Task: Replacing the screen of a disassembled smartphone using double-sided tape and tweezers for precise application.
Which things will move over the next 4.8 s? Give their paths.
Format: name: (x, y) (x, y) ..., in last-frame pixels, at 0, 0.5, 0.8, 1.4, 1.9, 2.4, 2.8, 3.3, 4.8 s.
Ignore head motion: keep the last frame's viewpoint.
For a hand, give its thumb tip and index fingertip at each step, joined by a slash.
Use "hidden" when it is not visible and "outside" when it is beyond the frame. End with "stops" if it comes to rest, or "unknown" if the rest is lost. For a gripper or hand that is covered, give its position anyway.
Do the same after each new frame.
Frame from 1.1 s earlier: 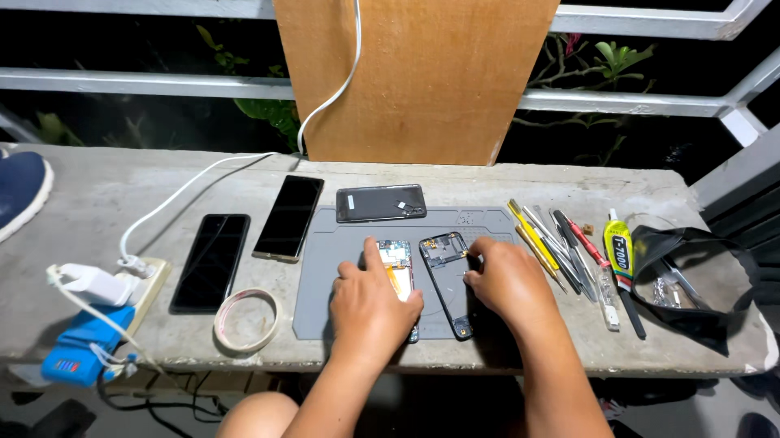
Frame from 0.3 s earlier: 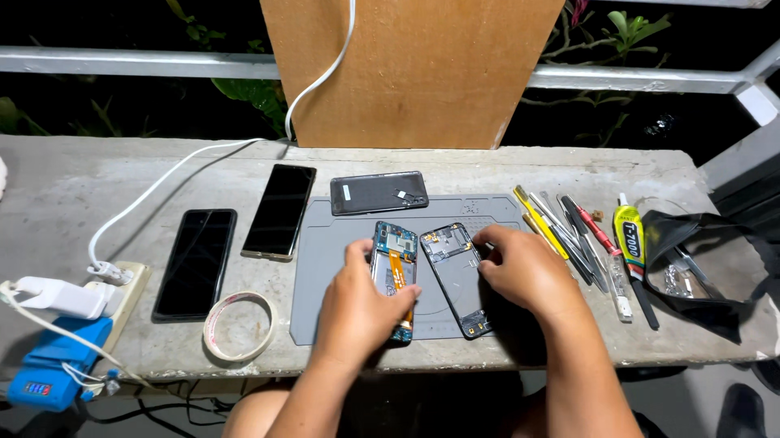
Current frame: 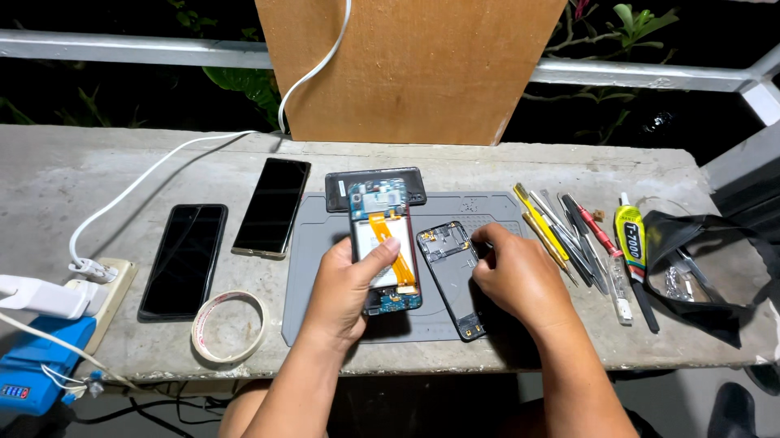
opened smartphone with orange flex cable: (385, 247) (383, 249) (383, 245) (387, 246) (374, 237) (378, 235) (381, 238) (372, 234) (392, 241)
black phone midframe: (456, 280) (445, 265) (460, 245) (473, 224) (478, 212) (476, 214) (468, 208) (412, 235) (394, 240)
left hand: (404, 244)/(395, 230) (391, 241)/(394, 225) (405, 258)/(400, 225) (424, 272)/(397, 225) (419, 266)/(380, 225) (420, 269)/(382, 225) (403, 252)/(389, 223) (313, 228)/(389, 197) (351, 230)/(392, 211)
right hand: (484, 264)/(477, 242) (473, 255)/(465, 255) (471, 227)/(463, 233) (503, 201)/(484, 203) (513, 203)/(482, 193) (510, 208)/(484, 186) (507, 201)/(472, 182) (409, 259)/(406, 215) (381, 282)/(370, 234)

